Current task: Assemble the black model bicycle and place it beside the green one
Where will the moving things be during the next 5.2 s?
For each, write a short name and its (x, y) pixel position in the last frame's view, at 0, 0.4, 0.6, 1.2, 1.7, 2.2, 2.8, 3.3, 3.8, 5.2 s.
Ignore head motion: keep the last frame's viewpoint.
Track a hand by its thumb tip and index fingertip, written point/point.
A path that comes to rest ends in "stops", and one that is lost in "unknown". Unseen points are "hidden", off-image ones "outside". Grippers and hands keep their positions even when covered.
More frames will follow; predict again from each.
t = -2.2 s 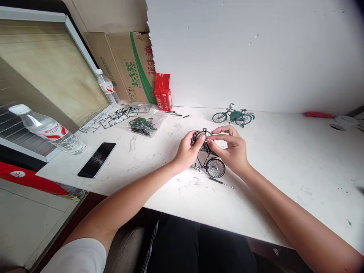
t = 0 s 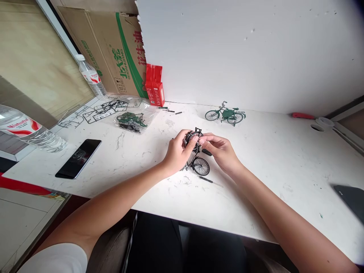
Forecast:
black model bicycle: (195, 154) (196, 155) (196, 155) (198, 159) (196, 160) (197, 161) (197, 161) (190, 150) (186, 148) (197, 169)
small black screwdriver: (208, 180) (208, 180) (208, 180) (208, 180) (208, 180) (208, 180) (208, 180) (208, 180) (205, 177) (213, 146)
left hand: (198, 137)/(195, 137) (198, 137)/(196, 137) (198, 137)/(197, 138) (197, 135)/(194, 141) (198, 137)/(195, 142) (199, 137)/(196, 142) (198, 137)/(198, 141) (186, 128)/(188, 132) (182, 127)/(184, 131) (206, 147)/(205, 152)
right hand: (200, 140)/(198, 142) (199, 141)/(199, 142) (199, 141)/(200, 141) (198, 141)/(198, 142) (198, 140)/(199, 143) (197, 140)/(199, 144) (203, 133)/(203, 142) (210, 187)/(216, 176) (211, 185)/(213, 182) (219, 138)/(217, 140)

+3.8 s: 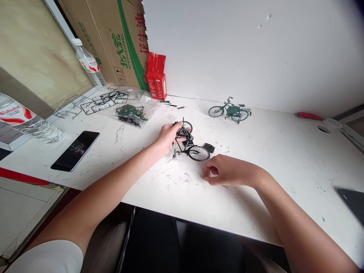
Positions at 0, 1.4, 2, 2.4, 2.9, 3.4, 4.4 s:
black model bicycle: (188, 144) (198, 166) stops
small black screwdriver: (207, 175) (218, 143) (215, 143) (214, 144) (213, 144) stops
left hand: (185, 122)/(186, 126) (209, 144)/(208, 149) (206, 145)/(207, 150) (207, 145)/(207, 151) (206, 145)/(207, 149) stops
right hand: (212, 183)/(214, 180) (224, 135)/(222, 137) (220, 135)/(217, 138) (218, 136)/(215, 139) (214, 139)/(214, 139) (216, 139)/(209, 136) (211, 140)/(206, 135)

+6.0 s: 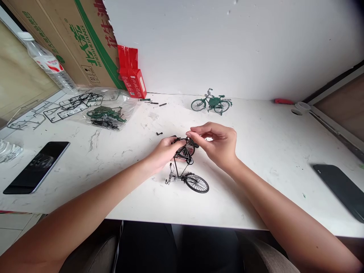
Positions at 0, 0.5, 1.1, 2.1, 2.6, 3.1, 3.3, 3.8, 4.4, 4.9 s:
black model bicycle: (185, 165) (185, 164) (185, 164) (184, 162) (184, 162) (184, 163) (184, 162) (183, 162) (184, 163) (161, 138)
small black screwdriver: (188, 137) (188, 134) (189, 138) (186, 135) (186, 136) (193, 132) (187, 131) (187, 134) (200, 128) (206, 129)
left hand: (189, 139)/(190, 143) (189, 138)/(190, 143) (189, 138)/(190, 142) (187, 136)/(188, 140) (187, 137)/(188, 141) (187, 138)/(188, 141) (186, 136)/(187, 139) (186, 137)/(186, 140) (187, 135)/(187, 138) (163, 112)/(166, 117)
right hand: (188, 135)/(191, 134) (192, 133)/(185, 130) (187, 136)/(192, 135) (188, 136)/(187, 132) (188, 135)/(191, 134) (189, 133)/(192, 129) (189, 135)/(187, 131) (188, 136)/(189, 131) (203, 119)/(203, 112) (200, 129)/(198, 129)

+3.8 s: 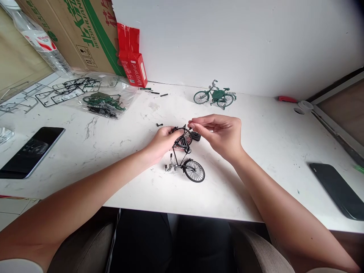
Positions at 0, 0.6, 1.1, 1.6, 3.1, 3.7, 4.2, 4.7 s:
black model bicycle: (183, 155) (184, 155) (162, 129) (142, 109) (176, 131) (177, 127) (178, 130) (175, 129)
small black screwdriver: (190, 124) (205, 119) (208, 122) (201, 129) stops
tiny black pedal crank: (159, 124) (159, 124) hidden hidden (183, 123) (182, 123) (186, 127) (182, 128)
left hand: (188, 129)/(187, 132) (189, 127)/(189, 130) (165, 101)/(168, 107) (136, 84)/(144, 92) (178, 110)/(178, 117) (186, 118)/(181, 121) (189, 126)/(183, 125) (187, 124)/(181, 124)
right hand: (190, 127)/(192, 122) (208, 110)/(207, 103) (202, 123)/(200, 122) (166, 127)/(166, 123) (185, 126)/(188, 126) (184, 128)/(185, 127) (185, 129)/(186, 127) (181, 134)/(183, 124)

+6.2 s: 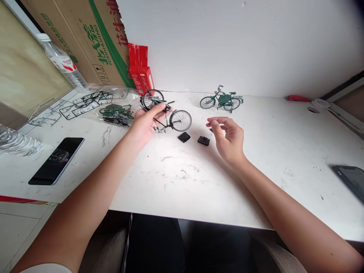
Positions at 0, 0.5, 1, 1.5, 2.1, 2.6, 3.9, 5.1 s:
black model bicycle: (165, 113) (142, 104) (151, 110) (151, 111) (151, 113) (154, 114) (169, 124) (190, 145)
left hand: (167, 104)/(163, 105) (142, 93)/(137, 95) (152, 101)/(145, 102) (154, 103)/(148, 103) (155, 103)/(148, 104) (158, 105)/(151, 105) (176, 115)/(171, 115) (197, 137)/(195, 136)
right hand: (213, 121)/(208, 123) (196, 135)/(193, 134) (150, 155)/(150, 158) (148, 156)/(148, 159) (150, 156)/(150, 161) (148, 155)/(150, 158) (180, 137)/(180, 138) (195, 137)/(197, 139)

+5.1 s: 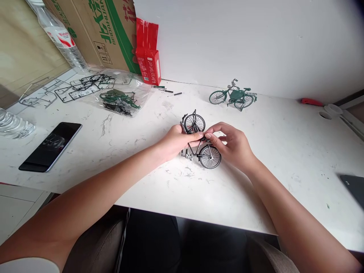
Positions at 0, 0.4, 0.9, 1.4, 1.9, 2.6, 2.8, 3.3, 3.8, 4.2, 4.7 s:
small black screwdriver: hidden hidden hidden (223, 130) (225, 123) (216, 129) (216, 129) (213, 130) (212, 132) (210, 131) (209, 134)
right hand: (206, 134)/(206, 136) (204, 134)/(206, 137) (217, 125)/(217, 129) (225, 129)/(224, 132) (223, 126)/(227, 119) (214, 133)/(219, 128) (213, 133)/(218, 128) (215, 133)/(212, 121) (214, 136)/(213, 131) (215, 134)/(211, 131) (212, 135)/(210, 134)

